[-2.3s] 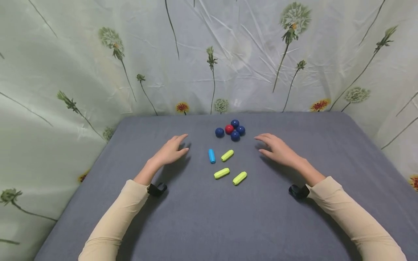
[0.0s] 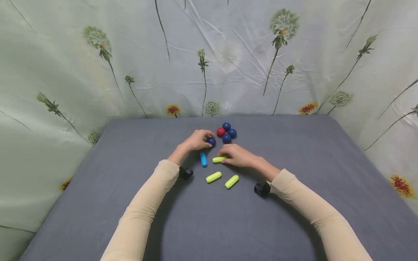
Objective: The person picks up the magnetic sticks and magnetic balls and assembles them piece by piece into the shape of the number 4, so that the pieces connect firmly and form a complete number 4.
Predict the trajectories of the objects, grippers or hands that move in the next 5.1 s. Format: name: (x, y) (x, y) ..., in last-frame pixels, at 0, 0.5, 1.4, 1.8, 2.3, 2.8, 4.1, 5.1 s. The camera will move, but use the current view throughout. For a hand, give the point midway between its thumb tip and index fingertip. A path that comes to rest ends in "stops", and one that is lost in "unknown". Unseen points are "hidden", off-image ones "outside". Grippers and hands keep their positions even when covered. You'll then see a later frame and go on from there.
dark blue magnetic ball: (211, 141) (210, 146) (212, 151) stops
yellow-green magnetic stick: (219, 159) (222, 157) (223, 153) stops
left hand: (212, 142) (211, 146) (213, 153) stops
right hand: (218, 161) (220, 159) (223, 154) (222, 154) (222, 153) (229, 145) (225, 138) (229, 144)

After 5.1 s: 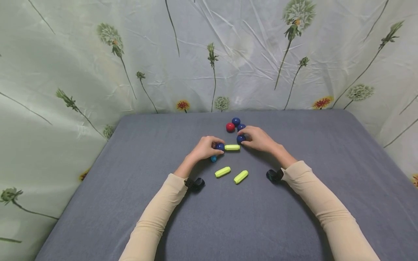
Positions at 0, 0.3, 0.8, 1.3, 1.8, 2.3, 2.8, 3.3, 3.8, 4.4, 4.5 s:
dark blue magnetic ball: (220, 147) (220, 147) (220, 146) (219, 145) (218, 140) (220, 138) (220, 135) stops
yellow-green magnetic stick: (233, 147) (232, 148) (232, 147) (231, 146) (229, 145) (228, 145) (224, 144) (221, 142) stops
dark blue magnetic ball: (241, 138) (245, 142) (245, 146) (243, 148) (241, 150) (237, 152) (230, 153) (225, 153) (223, 152) hidden hidden
left hand: (223, 148) (223, 147) (223, 147) (221, 145) (218, 139) (217, 139) (216, 139) (216, 138) stops
right hand: (239, 140) (242, 142) (242, 147) (240, 148) (238, 150) (236, 151) (231, 152) (225, 149) (215, 150) (209, 157) (209, 158)

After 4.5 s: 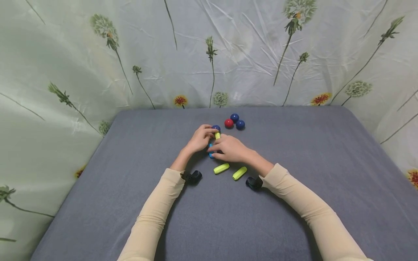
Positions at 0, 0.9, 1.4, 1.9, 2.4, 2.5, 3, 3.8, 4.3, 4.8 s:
dark blue magnetic ball: hidden hidden (222, 147) (220, 148) (216, 150) (215, 151) (214, 152) (213, 152) stops
light blue magnetic stick: (211, 151) (214, 157) (219, 158) (224, 155) (227, 151) (227, 150) (225, 150) stops
left hand: (211, 134) (215, 134) (219, 136) (218, 137) (215, 139) (215, 139) (213, 139) (214, 146) (214, 153) (213, 153)
right hand: (208, 154) (214, 163) (219, 162) (225, 159) (230, 154) (230, 154) (227, 152) stops

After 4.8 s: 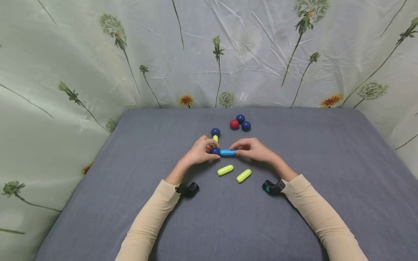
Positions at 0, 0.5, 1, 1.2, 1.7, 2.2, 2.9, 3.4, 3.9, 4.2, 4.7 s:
dark blue magnetic ball: (246, 126) (246, 126) (246, 126) (246, 126) (245, 126) (247, 129) (248, 137) (247, 144) (246, 148) (244, 150) (241, 153)
right hand: (231, 151) (241, 141) (250, 127) (249, 126) (244, 125) (246, 128) (246, 137) (246, 144) (245, 148) (242, 151) (239, 153)

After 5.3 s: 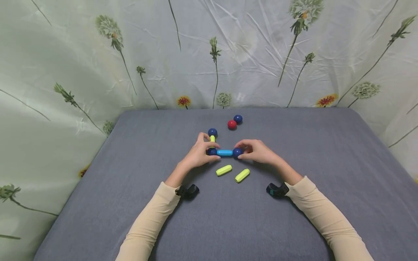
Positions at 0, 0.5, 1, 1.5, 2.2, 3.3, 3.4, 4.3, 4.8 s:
yellow-green magnetic stick: (223, 170) (223, 170) (223, 170) (223, 170) (224, 170) (227, 170) (228, 169) (237, 157) (242, 147)
right hand: (236, 153) (233, 155) (239, 152) (233, 162) (222, 170) (222, 170) (222, 168) (232, 155) (238, 144)

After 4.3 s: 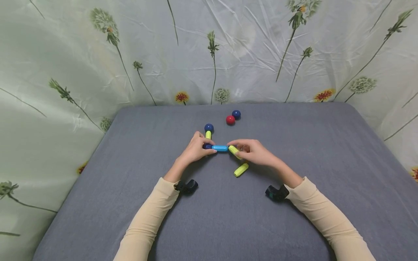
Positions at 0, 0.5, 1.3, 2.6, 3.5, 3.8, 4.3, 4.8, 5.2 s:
yellow-green magnetic stick: (235, 152) (240, 143) (238, 136) (233, 137) stops
left hand: (214, 150) (214, 150) (214, 150) (213, 149) (214, 150) (215, 149) (224, 147) (232, 152) (232, 154)
right hand: (231, 150) (237, 140) (236, 134) (231, 136) (232, 137) (232, 136) (232, 136) (233, 134) (234, 133)

